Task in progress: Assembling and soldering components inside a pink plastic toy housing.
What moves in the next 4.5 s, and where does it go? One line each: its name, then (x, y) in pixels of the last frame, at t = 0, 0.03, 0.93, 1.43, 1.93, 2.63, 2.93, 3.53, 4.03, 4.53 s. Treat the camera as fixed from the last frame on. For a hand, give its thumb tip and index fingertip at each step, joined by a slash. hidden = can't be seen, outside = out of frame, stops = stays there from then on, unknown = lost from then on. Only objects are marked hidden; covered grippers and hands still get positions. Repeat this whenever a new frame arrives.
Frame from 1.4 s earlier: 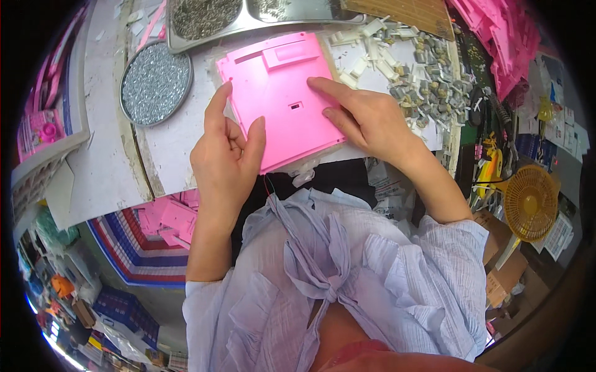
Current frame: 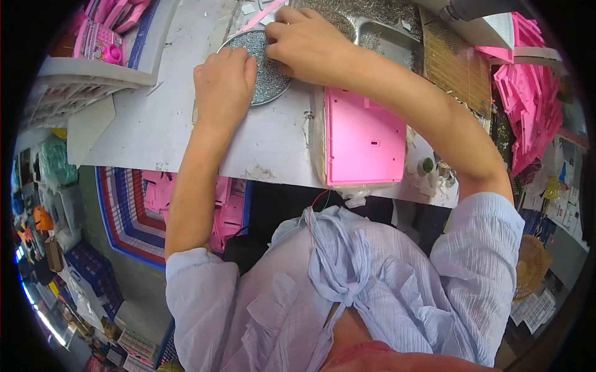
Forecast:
small silver screws: hidden hidden (328, 99) (327, 100) (327, 99) (322, 103) (319, 101) (319, 99) (308, 98) (326, 104)
small silver screws: hidden hidden (243, 33) (407, 74) (405, 78) (391, 85) (390, 88) (393, 87) (390, 88) (414, 83)
left hand: (252, 61)/(244, 62) (251, 62)/(243, 63) (323, 101)/(319, 98) (322, 100)/(316, 94) (320, 101)/(314, 97) (315, 105)/(309, 101) (312, 102)/(307, 99) (310, 99)/(305, 96) (302, 100)/(297, 97) (320, 108)/(314, 102)
right hand: (279, 56)/(282, 52) (275, 52)/(278, 52) (252, 29)/(256, 28) (406, 73)/(404, 80) (405, 77)/(400, 87) (395, 89)/(398, 84) (396, 91)/(398, 84) (397, 92)/(397, 84) (393, 88)/(397, 88) (419, 90)/(417, 82)

